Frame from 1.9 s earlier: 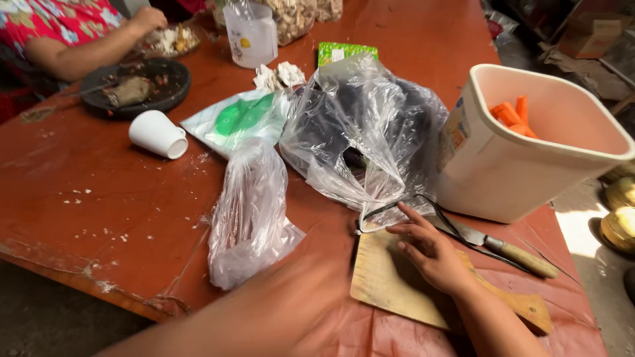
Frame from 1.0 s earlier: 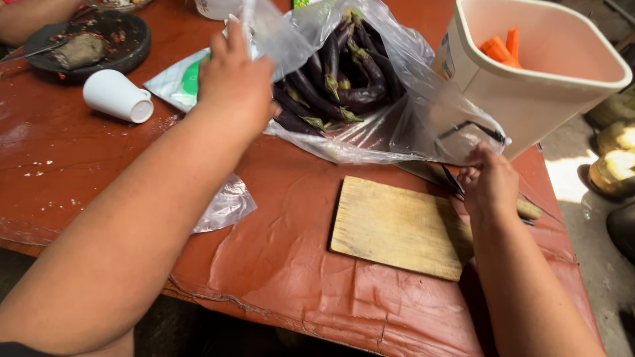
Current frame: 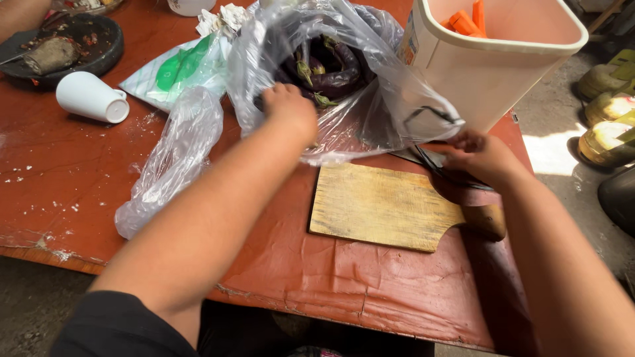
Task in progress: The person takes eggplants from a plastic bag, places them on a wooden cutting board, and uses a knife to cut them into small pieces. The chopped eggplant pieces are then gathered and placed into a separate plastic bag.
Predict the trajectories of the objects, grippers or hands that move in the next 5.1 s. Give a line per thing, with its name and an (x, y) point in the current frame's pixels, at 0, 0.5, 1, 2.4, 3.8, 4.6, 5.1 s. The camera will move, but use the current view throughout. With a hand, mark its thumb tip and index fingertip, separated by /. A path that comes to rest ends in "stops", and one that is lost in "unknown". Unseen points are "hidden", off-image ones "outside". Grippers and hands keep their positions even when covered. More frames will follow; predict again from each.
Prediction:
clear plastic bag of eggplants: (332, 79) (314, 69) stops
long knife with wooden handle: (427, 161) (454, 162) (551, 181) (360, 153) (397, 146) stops
long purple eggplant: hidden (319, 62) (329, 30) (355, 169) (348, 181) stops
green eggplant stem cap: hidden hidden (333, 9) (388, 136) (411, 166) (414, 167) (417, 169)
black plastic tie string: (422, 154) (422, 154) (420, 168) (412, 132) stops
left hand: (310, 132)/(298, 106) (314, 93)/(318, 86) (350, 26)/(326, 9) (371, 176)/(376, 160) (391, 189)/(388, 174) (392, 193)/(385, 174) (391, 197)/(385, 182)
right hand: (450, 162)/(454, 146) (493, 186)/(496, 165) (576, 215)/(580, 194) (390, 196)/(400, 148) (421, 189)/(408, 159) (424, 182)/(414, 164) (421, 180)/(415, 166)

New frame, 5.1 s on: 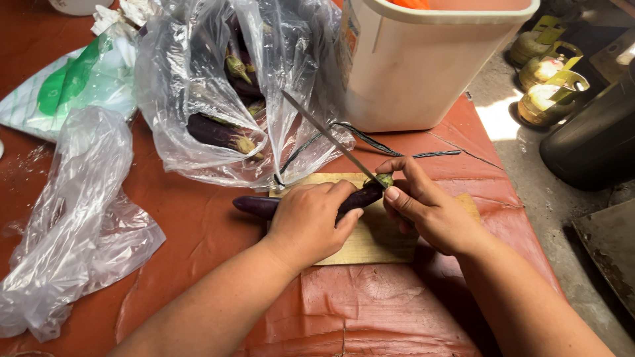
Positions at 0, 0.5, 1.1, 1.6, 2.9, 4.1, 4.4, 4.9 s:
long knife with wooden handle: (357, 163) (364, 153) (375, 156) (433, 133) (360, 211) (346, 187) (330, 180) (335, 176)
long purple eggplant: (308, 206) (314, 203) (323, 197) (333, 157) (293, 126) (326, 144) (324, 153) (348, 170)
green eggplant stem cap: (383, 180) (393, 170) (343, 157) (343, 157) (343, 157) hidden hidden hidden
left hand: (358, 213)/(348, 197) (360, 208)/(369, 195) (365, 214)/(363, 189) (336, 160)/(325, 152) (248, 108)/(286, 109) (270, 91)/(313, 97) (260, 87)/(289, 87) (281, 97)/(309, 101)
right hand: (387, 189)/(378, 173) (394, 180)/(389, 164) (378, 207)/(381, 197) (400, 195)/(401, 195) (379, 232)/(359, 189) (378, 226)/(364, 182) (371, 234)/(361, 182) (374, 230)/(367, 173)

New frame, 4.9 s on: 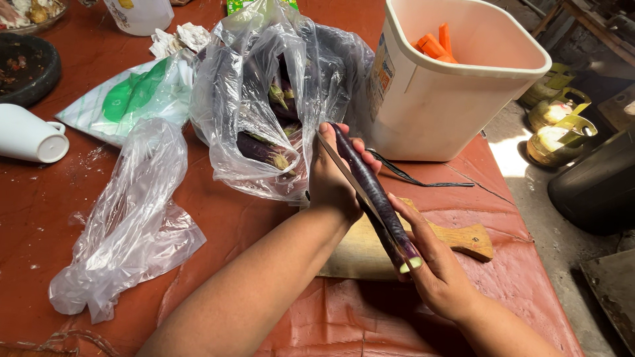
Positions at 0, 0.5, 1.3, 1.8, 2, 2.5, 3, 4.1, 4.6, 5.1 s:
long knife with wooden handle: (363, 198) (371, 190) (374, 184) (403, 144) (407, 154) (417, 175) (439, 172) (401, 183) stops
long purple eggplant: (375, 193) (397, 220) (407, 238) (405, 219) (400, 216) (353, 208) (371, 205) (366, 136) stops
left hand: (321, 126)/(344, 130) (352, 142)/(373, 153) (365, 159)/(380, 170) (407, 153)/(433, 187) (432, 221)/(419, 203) (371, 220)/(369, 208) (385, 193)/(365, 182) (361, 128)/(352, 124) (362, 129)/(349, 127) (365, 132)/(351, 128)
right hand: (398, 250)/(392, 198) (406, 239)/(405, 193) (404, 238)/(401, 189) (432, 202)/(441, 162) (428, 200)/(441, 155) (433, 202)/(452, 153) (455, 195)/(447, 161) (428, 222)/(413, 185) stops

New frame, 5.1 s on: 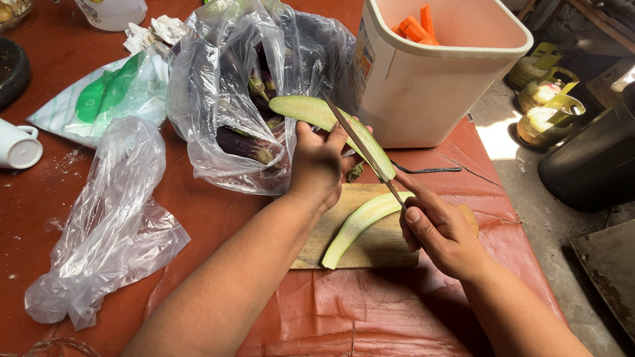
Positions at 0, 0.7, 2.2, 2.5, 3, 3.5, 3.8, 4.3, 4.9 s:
long knife with wooden handle: (379, 174) (382, 178) (377, 177) (380, 177) (382, 169) (379, 174) (383, 167) (387, 154) (439, 142)
long purple eggplant: (345, 127) (363, 142) (386, 173) (395, 182) (403, 197) (403, 203) (406, 216) (411, 218) (338, 197)
left hand: (345, 121)/(331, 117) (365, 131)/(354, 130) (350, 130)/(362, 137) (364, 136)/(371, 145) (367, 149)/(379, 150) (370, 144)/(375, 145) (381, 160)/(385, 154) (423, 203)/(406, 191) (354, 209)/(340, 189)
right hand: (409, 211)/(393, 172) (410, 214)/(397, 171) (410, 217)/(400, 170) (411, 213)/(401, 170) (411, 209)/(403, 167) (410, 211)/(402, 166) (412, 205)/(401, 162) (411, 198)/(412, 153) (448, 174)/(444, 136)

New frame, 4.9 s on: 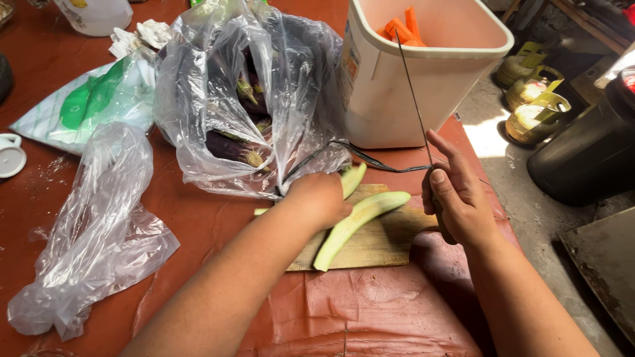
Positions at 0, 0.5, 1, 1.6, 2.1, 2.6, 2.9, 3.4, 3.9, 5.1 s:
long knife with wooden handle: (426, 141) (423, 145) (356, 196) (348, 195) (347, 195) (339, 203) (344, 202) (348, 192) (346, 194) (379, 144)
eggplant half: (353, 220) (363, 227) (322, 146) (324, 150) (340, 164) (332, 184) (345, 192) (364, 204) (375, 216) (394, 209)
left hand: (345, 209)/(331, 190) (383, 223)/(370, 195) (308, 118)/(322, 125) (310, 126)/(323, 134) (326, 138)/(339, 145) (310, 122)/(323, 120) (320, 130)/(331, 131) (329, 139)/(341, 142) (324, 147)/(335, 148) (399, 173)/(376, 176)
right hand: (435, 172)/(431, 135) (433, 177)/(426, 139) (394, 235)/(367, 192) (392, 236)/(363, 194) (385, 231)/(366, 198) (378, 240)/(361, 204) (379, 235)/(362, 194) (380, 225)/(372, 189) (380, 228)/(369, 187) (401, 189)/(405, 150)

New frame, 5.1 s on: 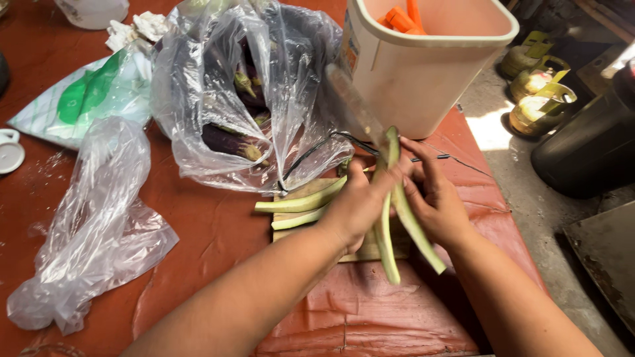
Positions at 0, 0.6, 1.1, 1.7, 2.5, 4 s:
long knife with wooden handle: (377, 137) (398, 137) (440, 137) (414, 140) (399, 148) (403, 146)
eggplant half: (392, 203) (389, 215) (362, 210) (349, 216) stops
left hand: (397, 166)/(374, 170) (414, 200)/(392, 184) (355, 215)/(360, 191) (352, 181)/(346, 162) (330, 208)/(320, 185) (355, 235)/(340, 212)
right hand: (400, 183)/(403, 142) (412, 173)/(425, 130) (446, 158)/(448, 121) (431, 164)/(422, 145) (419, 171)/(411, 155) (422, 167)/(415, 153)

